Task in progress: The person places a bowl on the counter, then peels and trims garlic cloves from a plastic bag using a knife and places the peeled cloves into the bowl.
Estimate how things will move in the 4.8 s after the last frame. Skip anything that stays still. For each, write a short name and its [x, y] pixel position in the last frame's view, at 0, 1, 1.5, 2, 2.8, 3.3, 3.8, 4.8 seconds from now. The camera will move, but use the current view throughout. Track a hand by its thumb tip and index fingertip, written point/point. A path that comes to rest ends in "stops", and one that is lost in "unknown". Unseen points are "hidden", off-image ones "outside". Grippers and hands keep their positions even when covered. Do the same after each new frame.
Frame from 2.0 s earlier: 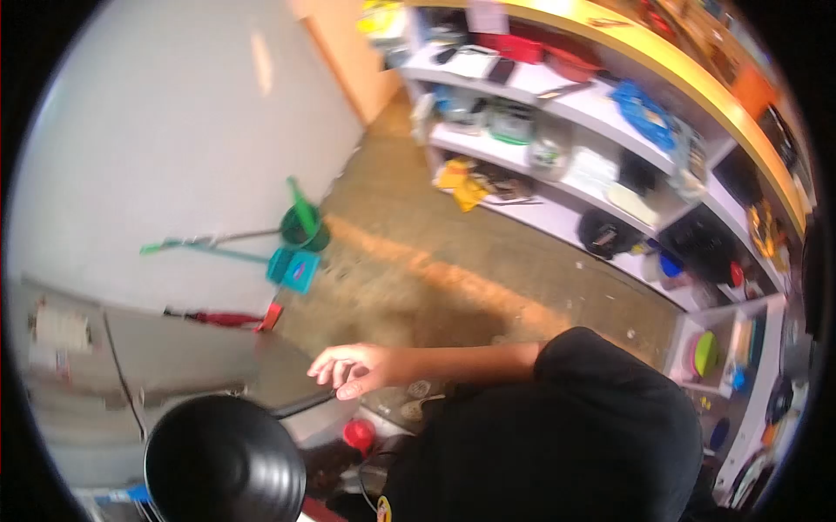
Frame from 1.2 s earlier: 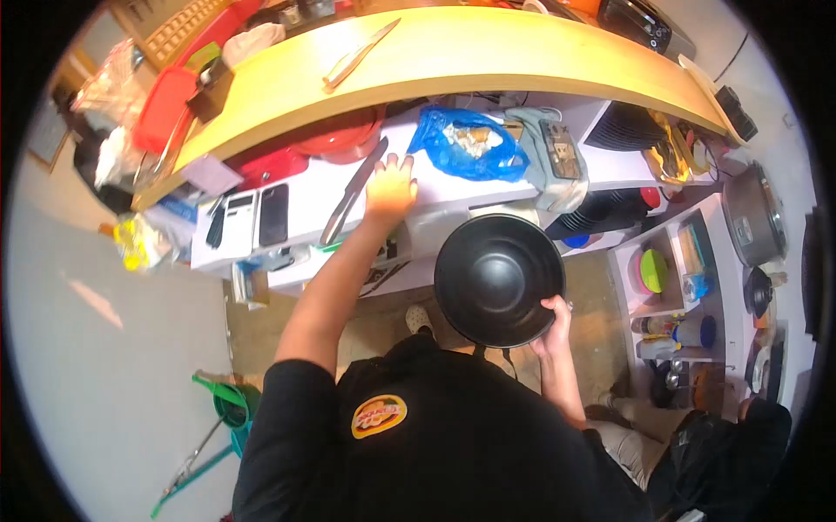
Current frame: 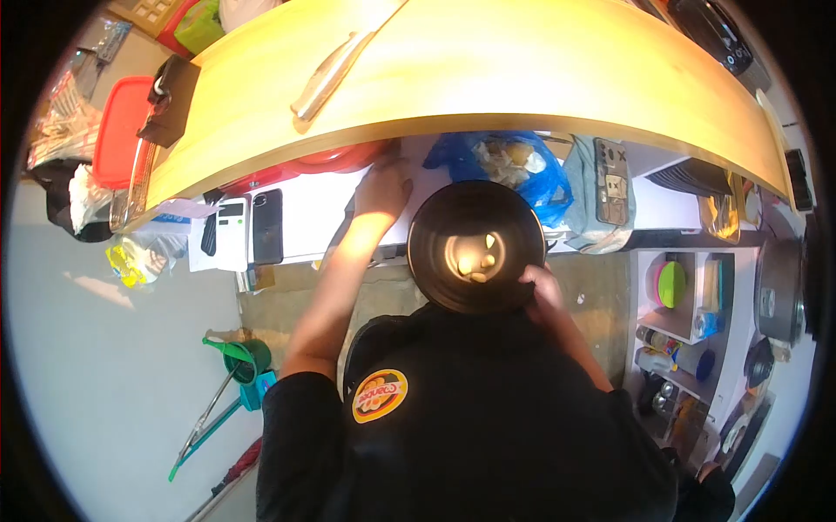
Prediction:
black bowl: [475, 248] [423, 210] [351, 223] stops
long narrow steel knife: [341, 230] [293, 269] [227, 97] stops
blue plastic bag of garlic: [504, 170] [504, 170] [504, 170] [493, 173] [490, 177] [483, 172] stops
handful of peeled garlic cloves: [475, 258] [420, 211] [362, 228] stops
left hand: [408, 179]/[409, 170] [284, 331]/[271, 314] [213, 154]/[198, 141] [424, 222]/[435, 201] [480, 222]/[498, 204] [477, 181]/[475, 162] [474, 169]/[468, 150] [480, 159]/[475, 149]
right hand: [522, 276]/[515, 254] [467, 228]/[464, 217] [443, 231]/[445, 224] [490, 243]/[490, 231] [481, 150]/[463, 124] [504, 206]/[496, 182] [506, 195]/[506, 181] [507, 160]/[510, 145]

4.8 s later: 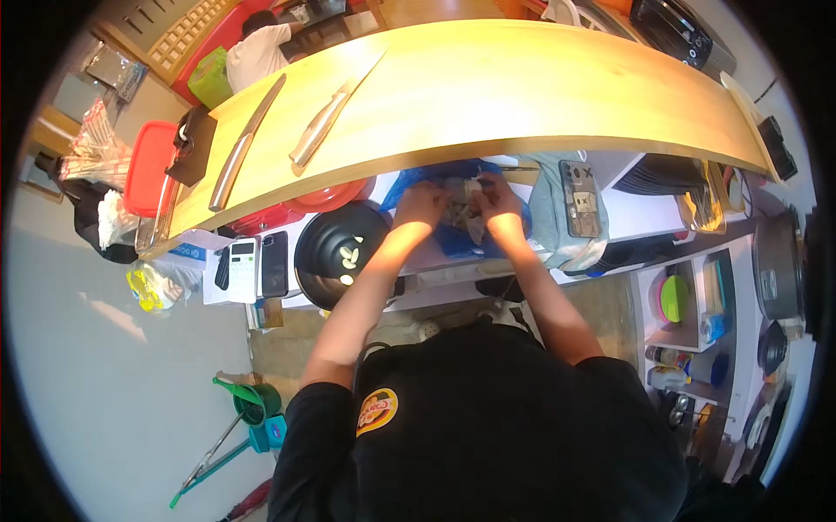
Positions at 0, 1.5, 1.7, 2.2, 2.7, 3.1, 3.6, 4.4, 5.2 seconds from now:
pointed steel chef's knife: [336, 107] [336, 107] [339, 94] [386, 303] [454, 225] [469, 224] [469, 220] [458, 214] hidden
garlic clove: hidden hidden [468, 201] [470, 222] [466, 224] [478, 216] [473, 213] [463, 215] [479, 197]
left hand: [450, 192]/[447, 185] [340, 111]/[326, 92] [333, 112]/[327, 97] [382, 307]/[393, 304] [476, 222]/[458, 237] [480, 218]/[469, 239] [473, 213]/[477, 224] [468, 212]/[453, 232] [449, 198]/[438, 187]
right hand: [473, 190]/[476, 177] [458, 199]/[455, 184] [461, 201]/[462, 186] [468, 232]/[470, 222] [473, 229]/[469, 225] [479, 225]/[476, 221] [475, 220]/[471, 215] [468, 217]/[467, 211] [474, 206]/[472, 201]

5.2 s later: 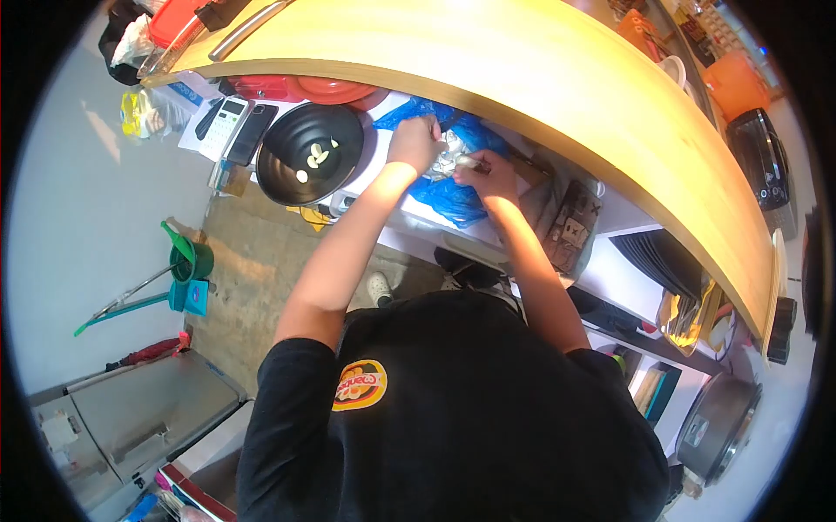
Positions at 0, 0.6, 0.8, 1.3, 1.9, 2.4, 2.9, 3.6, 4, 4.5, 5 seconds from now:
pointed steel chef's knife: hidden hidden hidden [419, 132] [419, 132] [419, 132] [419, 132] [419, 132] [417, 129] [415, 126] [407, 152]
garlic clove: [470, 163] [442, 154] [442, 156] [452, 157] [455, 160] [457, 155] [459, 161] [448, 155] [473, 171] [453, 153] [445, 161]
left hand: [441, 149]/[436, 132] [443, 162]/[444, 154] [444, 165]/[442, 153] [426, 155]/[430, 148] [445, 155]/[445, 155] [425, 162]/[429, 159] [414, 149]/[413, 139] [395, 156]/[404, 150] [422, 166]/[427, 139] [414, 148]/[410, 136] [423, 168]/[420, 162]
right hand: [459, 169]/[461, 163] [451, 145]/[438, 158] [449, 149]/[437, 164] [458, 146]/[450, 149] [451, 162]/[448, 157] [468, 143]/[456, 139] [467, 159]/[466, 157] [453, 154]/[451, 152] [479, 167]/[484, 165] [461, 158]/[455, 151] [455, 164]/[441, 161]

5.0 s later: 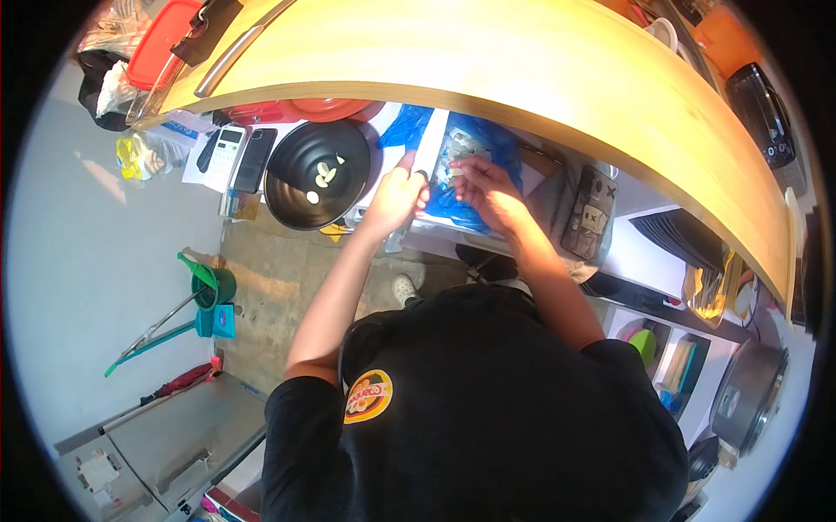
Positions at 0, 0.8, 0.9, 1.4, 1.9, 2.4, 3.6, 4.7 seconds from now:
pointed steel chef's knife: [419, 175] [416, 186] [416, 186] [413, 186] [416, 184] [423, 192] [433, 172] hidden
garlic clove: [456, 166] [446, 181] [446, 181] [451, 188] [456, 194] [461, 200] [473, 179] [329, 189]
left hand: [434, 176]/[430, 169] [448, 186]/[432, 181] [447, 186]/[431, 182] [441, 190]/[427, 191] [448, 191]/[426, 192] [458, 197]/[444, 193] [468, 175]/[454, 172] [440, 161]/[422, 152]
right hand: [466, 168]/[452, 166] [450, 185]/[438, 181] [450, 185]/[436, 182] [447, 190]/[434, 189] [450, 189]/[439, 179] [468, 199]/[455, 188] [479, 177]/[472, 170] [392, 147]/[380, 130]

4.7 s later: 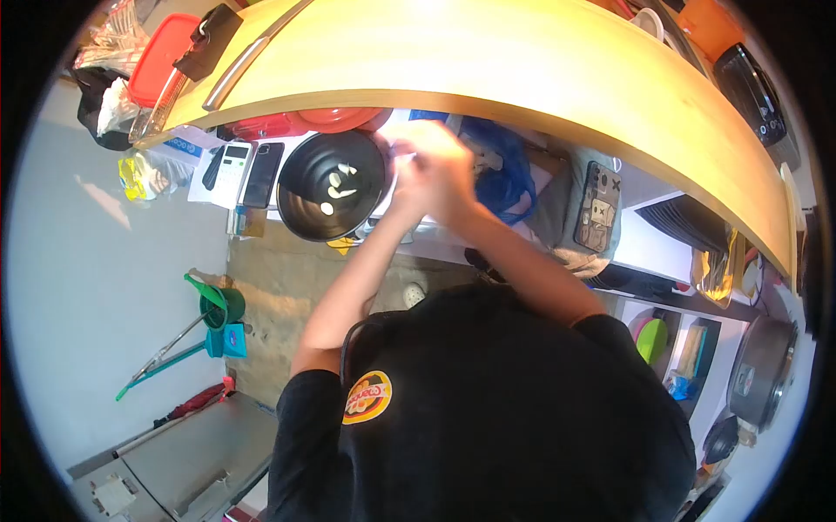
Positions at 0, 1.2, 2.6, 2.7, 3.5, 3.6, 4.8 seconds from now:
pointed steel chef's knife: hidden [438, 157] [422, 164] [425, 166] [436, 181] [437, 182] [447, 146]
garlic clove: hidden hidden hidden hidden [461, 181] [460, 181] [499, 159]
left hand: [453, 165]/[435, 158] [449, 163]/[437, 149] [446, 169]/[435, 160] [448, 172]/[438, 162] [465, 189]/[445, 185] [465, 190]/[446, 187] [454, 154]/[444, 138]
right hand: [412, 153]/[399, 136] [427, 228]/[421, 218] [472, 168]/[469, 141] [465, 178]/[456, 149] [466, 187]/[454, 180] [467, 188]/[454, 184] [499, 166]/[499, 153]

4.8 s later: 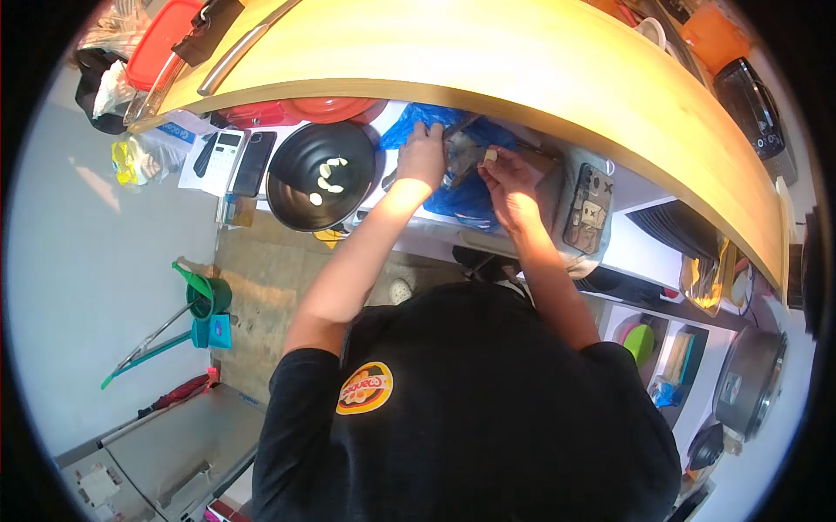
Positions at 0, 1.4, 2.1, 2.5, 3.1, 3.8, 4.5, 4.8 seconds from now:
pointed steel chef's knife: [439, 141] hidden [436, 132] [438, 150] [443, 155] [457, 164] [441, 147] [434, 141]
garlic clove: [491, 155] [471, 154] [477, 148] [460, 150] [463, 157] [468, 165] [498, 153] [482, 163]
left hand: [446, 149]/[437, 132] [448, 150]/[447, 156] [431, 149]/[437, 128] [458, 158]/[439, 146] [466, 160]/[458, 160] [477, 176]/[449, 163] [439, 142]/[432, 124] [438, 145]/[434, 122]
right hand: [490, 163]/[491, 150] [480, 165]/[479, 143] [482, 151]/[477, 145] [471, 148]/[461, 145] [470, 154]/[461, 149] [477, 157]/[475, 156] [509, 157]/[511, 154] [479, 170]/[484, 161]

